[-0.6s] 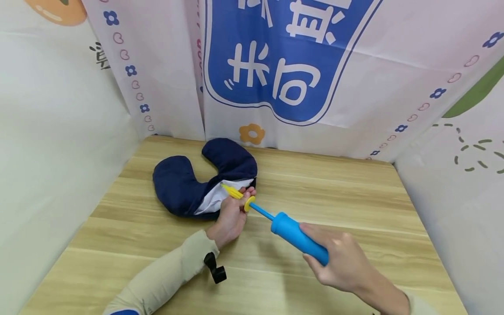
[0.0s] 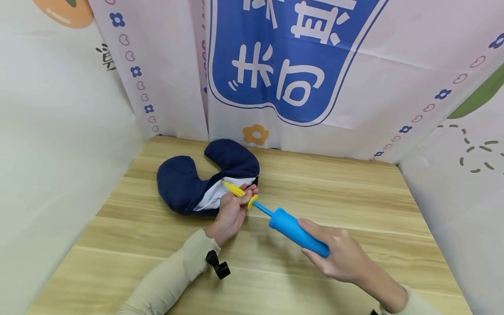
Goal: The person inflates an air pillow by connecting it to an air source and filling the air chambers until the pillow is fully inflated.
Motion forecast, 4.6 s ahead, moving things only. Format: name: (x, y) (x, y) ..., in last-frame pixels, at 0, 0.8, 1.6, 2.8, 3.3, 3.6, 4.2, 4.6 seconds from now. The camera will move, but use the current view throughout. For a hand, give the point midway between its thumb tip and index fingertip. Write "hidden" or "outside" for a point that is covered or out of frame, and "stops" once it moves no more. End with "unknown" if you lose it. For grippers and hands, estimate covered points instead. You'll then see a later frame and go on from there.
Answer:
blue hand pump with yellow nozzle: (282, 221) (266, 212) (298, 227) (287, 221) (274, 215) (304, 227) (263, 213) (300, 230)
right hand: (293, 234) (278, 227) (310, 240) (297, 232) (285, 228) (316, 242) (274, 228) (313, 245)

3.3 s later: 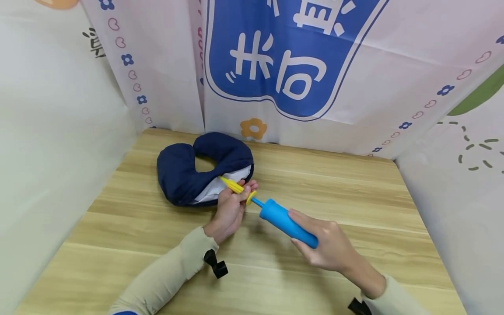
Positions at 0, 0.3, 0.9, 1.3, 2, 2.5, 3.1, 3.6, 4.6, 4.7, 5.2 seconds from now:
blue hand pump with yellow nozzle: (272, 213) (303, 225) (262, 211) (299, 228) (264, 216) (305, 229) (272, 217) (308, 228) (299, 225) (287, 222) (289, 223)
left hand: (241, 182) (241, 177) (243, 189) (240, 183) (247, 193) (241, 182) (251, 191) (252, 186) (243, 183) (246, 184) (247, 188)
right hand: (284, 226) (316, 240) (272, 226) (312, 243) (276, 230) (318, 243) (282, 230) (320, 243) (311, 240) (299, 235) (299, 235)

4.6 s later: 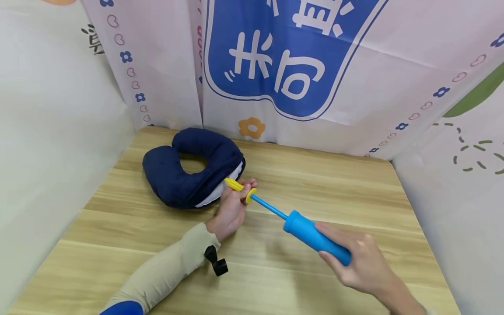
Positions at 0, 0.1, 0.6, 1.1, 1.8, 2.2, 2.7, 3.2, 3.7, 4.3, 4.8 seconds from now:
navy U-shaped inflatable neck pillow: (194, 180) (194, 180) (194, 180) (194, 180) (197, 182) (197, 176) (195, 175) (197, 176) (199, 180) (214, 195) (200, 197)
blue hand pump with yellow nozzle: (297, 224) (285, 221) (286, 222) (262, 208) (264, 209) (259, 208) (257, 203) (261, 207) (266, 205) (289, 205) (341, 198)
left hand: (242, 182) (244, 183) (246, 187) (245, 190) (216, 188) (209, 179) (210, 176) (210, 179) (214, 181) (221, 197) (214, 195)
right hand: (309, 239) (296, 233) (296, 234) (272, 221) (275, 221) (268, 218) (257, 207) (234, 197) (239, 195) (256, 202) (312, 188)

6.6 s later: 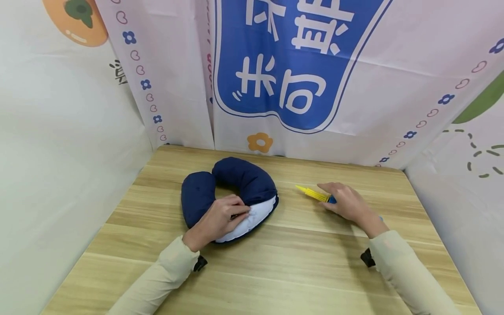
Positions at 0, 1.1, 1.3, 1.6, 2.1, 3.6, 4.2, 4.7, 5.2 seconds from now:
right hand: (311, 194) (258, 212) (254, 213) (251, 214) (249, 216) stops

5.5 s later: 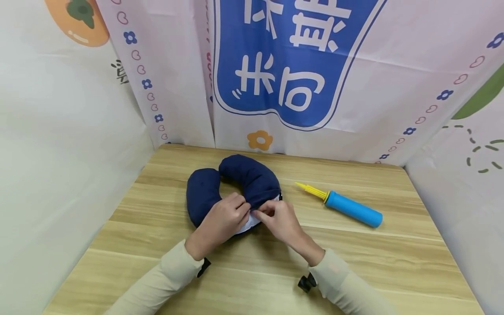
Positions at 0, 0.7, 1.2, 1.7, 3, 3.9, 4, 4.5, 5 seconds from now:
navy U-shaped inflatable neck pillow: (235, 202) (236, 205) (236, 205) (235, 202) (238, 192) (238, 192) (238, 191) (238, 184) (238, 184)
left hand: (241, 210) (242, 218) (245, 226) (229, 219) (238, 229) (243, 224) (241, 223) (235, 213) (230, 213)
right hand: (248, 214) (274, 200) (276, 197) (277, 204) (244, 224) (243, 224) (245, 219) (238, 207) (239, 205)

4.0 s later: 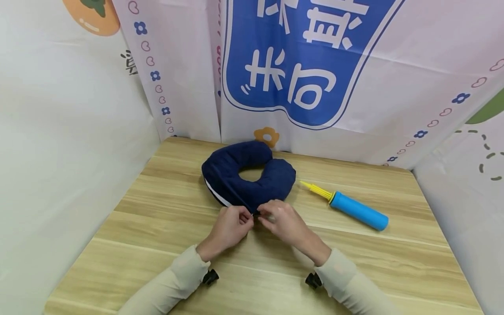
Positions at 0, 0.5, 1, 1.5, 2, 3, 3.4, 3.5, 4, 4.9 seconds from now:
left hand: (245, 220) (241, 210) (236, 209) (225, 205) (228, 210) (227, 212) (225, 210) (222, 208) (222, 209) (200, 207)
right hand: (250, 216) (244, 203) (245, 202) (248, 204) (243, 205) (241, 207) (243, 205) (244, 204) (244, 207) (254, 208)

